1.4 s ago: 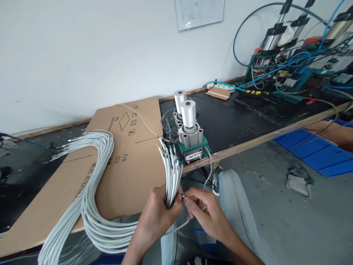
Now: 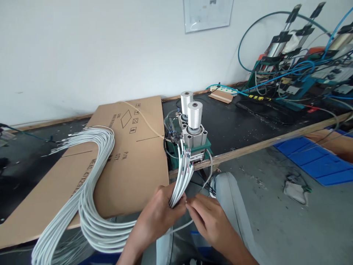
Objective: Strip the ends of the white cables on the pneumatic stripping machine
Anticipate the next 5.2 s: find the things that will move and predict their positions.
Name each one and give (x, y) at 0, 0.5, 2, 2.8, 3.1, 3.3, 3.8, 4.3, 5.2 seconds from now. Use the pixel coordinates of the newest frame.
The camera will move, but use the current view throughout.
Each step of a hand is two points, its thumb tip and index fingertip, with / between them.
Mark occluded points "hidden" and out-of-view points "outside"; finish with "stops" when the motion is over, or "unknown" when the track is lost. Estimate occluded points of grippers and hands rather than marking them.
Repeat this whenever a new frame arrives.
bundle of white cables: (88, 216) (89, 214) (90, 209) (100, 198) (101, 194) (101, 193) (98, 196) (94, 205) (90, 210)
white cable: (188, 224) (175, 228) (177, 228) (190, 189) (189, 184) (189, 183) (189, 183) (192, 204) hidden
left hand: (182, 198)/(175, 206) (175, 185)/(172, 200) (179, 185)/(177, 190) (157, 163)/(157, 165) (162, 165)/(161, 165) (162, 165)/(161, 166) (167, 168)/(165, 172) (173, 186)/(171, 209) (184, 186)/(183, 193)
right hand: (189, 203)/(187, 213) (178, 191)/(174, 202) (180, 191)/(180, 205) (199, 172)/(195, 166) (197, 168)/(193, 162) (197, 167)/(192, 160) (197, 167)/(192, 161) (199, 189)/(194, 183) (188, 194)/(188, 210)

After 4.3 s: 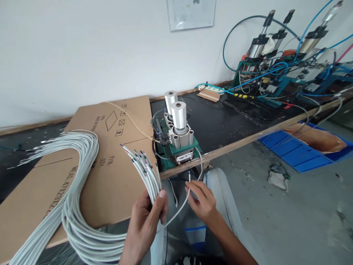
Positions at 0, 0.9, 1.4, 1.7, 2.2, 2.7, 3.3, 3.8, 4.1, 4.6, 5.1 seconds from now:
bundle of white cables: (72, 221) (69, 227) (69, 226) (70, 224) (73, 225) (73, 223) (72, 222) (71, 224) (77, 214) (86, 199) (84, 201)
white cable: hidden (178, 222) (182, 226) (187, 228) (178, 227) (174, 228) (173, 227) (176, 221) (185, 200) (187, 186) (186, 187)
left hand: (163, 189)/(162, 213) (175, 188)/(174, 195) (178, 195)/(175, 201) (179, 204)/(177, 206) (175, 191)/(174, 201) (173, 188)/(169, 203) (173, 187)/(168, 200) (169, 178)/(165, 194) (148, 174)/(150, 185) (154, 170)/(156, 175) (157, 171)/(159, 179)
right hand: (190, 188)/(185, 183) (178, 196)/(180, 212) (180, 199)/(190, 215) (185, 203)/(190, 218) (177, 199)/(180, 218) (173, 196)/(175, 214) (175, 197)/(172, 213) (183, 202)/(173, 198) (190, 185)/(184, 177) (191, 172)/(186, 163) (189, 170)/(183, 161)

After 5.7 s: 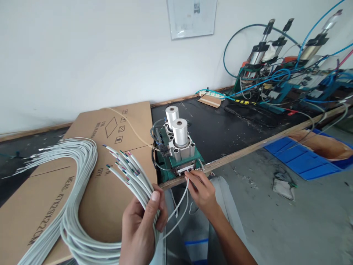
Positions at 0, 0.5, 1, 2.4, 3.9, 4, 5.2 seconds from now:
bundle of white cables: (71, 230) (66, 246) (62, 255) (65, 253) (73, 227) (73, 226) (68, 239)
white cable: (187, 204) (189, 238) hidden hidden hidden hidden hidden
white cable: hidden hidden (186, 225) (180, 254) (189, 201) (189, 201) (195, 218)
left hand: (157, 190)/(158, 199) (174, 217)/(174, 230) (176, 212)/(176, 218) (179, 211)/(177, 225) (160, 183)/(160, 200) (161, 184)/(161, 200) (170, 201)/(171, 212)
right hand: (190, 179)/(184, 174) (202, 221)/(192, 214) (187, 203)/(186, 213) (181, 221)/(183, 234) (192, 182)/(185, 174) (192, 181)/(186, 174) (199, 202)/(191, 197)

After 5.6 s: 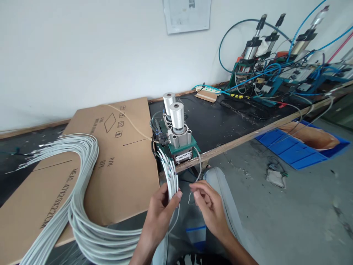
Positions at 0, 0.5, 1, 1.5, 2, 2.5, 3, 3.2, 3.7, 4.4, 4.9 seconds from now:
bundle of white cables: (78, 220) (76, 225) (77, 225) (77, 225) (77, 225) (77, 224) (76, 224) (77, 224) (80, 215) (86, 203) (84, 206)
white cable: hidden (178, 207) (181, 214) (184, 219) (181, 221) (178, 220) (177, 218) (178, 218) (181, 201) (179, 180) (179, 182)
left hand: (182, 190)/(180, 195) (180, 186)/(179, 193) (177, 184)/(176, 190) (183, 191)/(181, 199) (180, 188)/(178, 199) (178, 189)/(175, 199) (178, 189)/(175, 200) (179, 188)/(176, 189) (173, 172)/(171, 175) (159, 163)/(159, 164) (162, 165)/(161, 167)
right hand: (196, 192)/(190, 191) (182, 189)/(182, 197) (181, 192)/(182, 202) (183, 197)/(186, 209) (182, 197)/(186, 210) (177, 195)/(181, 209) (177, 195)/(179, 208) (177, 194)/(180, 208) (185, 193)/(178, 188) (188, 167)/(182, 159) (187, 167)/(182, 160)

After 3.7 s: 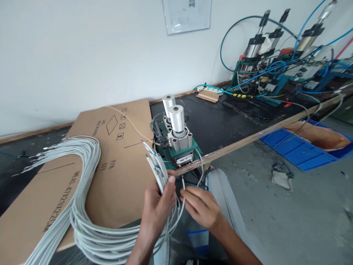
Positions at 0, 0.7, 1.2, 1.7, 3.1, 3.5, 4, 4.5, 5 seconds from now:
bundle of white cables: (80, 222) (85, 210) (83, 213) (80, 223) (77, 231) (77, 231) (78, 231) stops
white cable: (183, 206) (181, 184) (181, 185) (189, 202) hidden hidden hidden hidden hidden
white cable: hidden hidden hidden hidden (183, 226) (191, 233) (178, 233) (180, 227) (179, 227)
left hand: (174, 177)/(173, 179) (160, 167)/(160, 167) (163, 169)/(163, 171) (175, 195)/(175, 188) (182, 194)/(181, 200) (186, 208)/(184, 212) (179, 195)/(176, 206) (180, 192)/(178, 195) (179, 191)/(176, 199)
right hand: (187, 197)/(180, 192) (190, 170)/(184, 162) (189, 170)/(184, 163) (195, 190)/(188, 184) (183, 201)/(182, 210) (192, 209)/(202, 221) (178, 203)/(179, 217) (179, 200)/(181, 212) (178, 199)/(179, 211)

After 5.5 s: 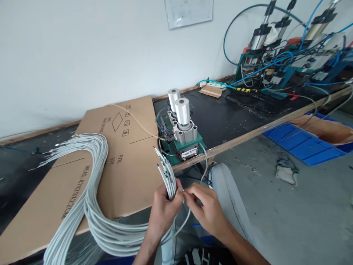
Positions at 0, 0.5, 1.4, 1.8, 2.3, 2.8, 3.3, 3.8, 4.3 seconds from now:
bundle of white cables: (94, 213) (93, 215) (99, 192) (100, 189) (102, 187) (99, 193) (100, 206) (99, 206) (98, 210)
white cable: (188, 217) (189, 211) (188, 179) (186, 176) (185, 174) (186, 176) (192, 202) (194, 204) (195, 207)
left hand: (184, 188)/(179, 194) (187, 184)/(181, 190) (160, 156)/(163, 162) (161, 152)/(165, 158) (162, 152)/(166, 158) (164, 155)/(166, 160) (174, 180)/(177, 181) (180, 181)/(182, 185) (186, 183)/(185, 191)
right hand: (186, 193)/(188, 206) (193, 197)/(185, 192) (191, 171)/(186, 168) (189, 166)/(185, 164) (188, 165)/(184, 162) (188, 166)/(184, 165) (194, 192)/(190, 191) (198, 195)/(191, 195) (209, 201)/(198, 192)

